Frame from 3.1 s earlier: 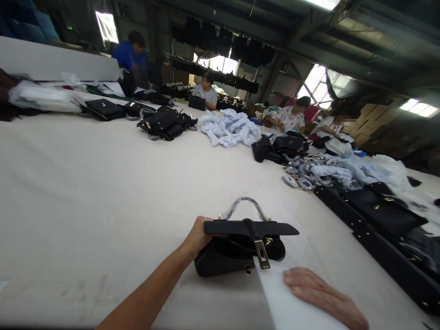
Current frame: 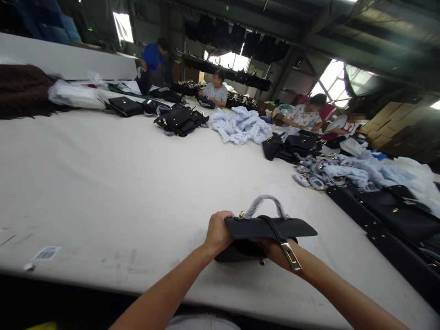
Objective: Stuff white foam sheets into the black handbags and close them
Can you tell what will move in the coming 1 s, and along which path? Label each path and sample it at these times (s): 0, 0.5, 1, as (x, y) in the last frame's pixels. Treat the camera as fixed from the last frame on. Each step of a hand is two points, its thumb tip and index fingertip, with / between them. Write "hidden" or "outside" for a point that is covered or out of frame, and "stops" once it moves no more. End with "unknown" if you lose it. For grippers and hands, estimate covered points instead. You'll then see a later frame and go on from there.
left hand: (236, 228)/(237, 229) (234, 225)/(235, 226) (236, 220)/(233, 220)

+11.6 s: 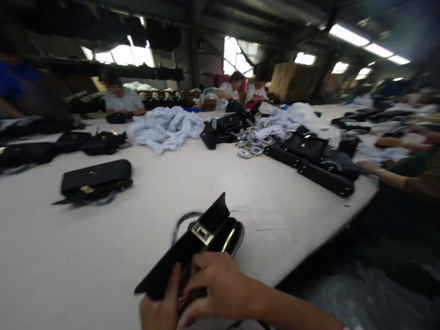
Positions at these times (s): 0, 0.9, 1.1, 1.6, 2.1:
black handbag with gold clasp: (196, 257) (206, 265) (207, 266) (193, 252) (192, 252)
right hand: (179, 318)/(184, 296) (224, 252)/(214, 259) (237, 218)/(231, 222) (218, 259)/(201, 262) (221, 248)/(205, 232)

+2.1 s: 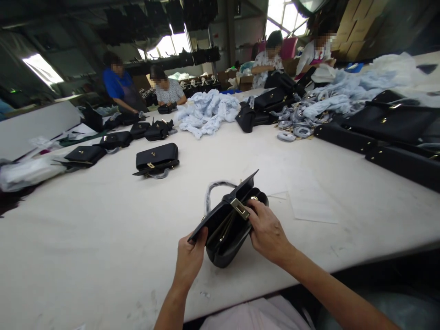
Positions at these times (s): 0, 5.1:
black handbag with gold clasp: (229, 223) (237, 230)
left hand: (207, 228)/(201, 248) (243, 248)/(243, 236)
right hand: (257, 225)/(241, 208) (275, 257)/(259, 255)

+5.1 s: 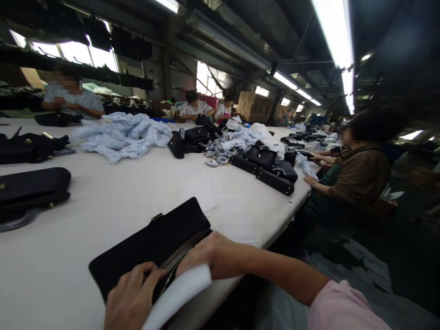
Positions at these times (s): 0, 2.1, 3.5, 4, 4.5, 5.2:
black handbag with gold clasp: (155, 261) (153, 257) (165, 267) (167, 262) (169, 257) (177, 273)
white foam sheet: (179, 293) (172, 279) (166, 289) hidden hidden hidden
left hand: (163, 285)/(165, 269) (133, 293)/(139, 294) (133, 306)/(139, 310) unknown
right hand: (193, 271)/(177, 277) (186, 263)/(174, 279) (175, 294)/(182, 285) unknown

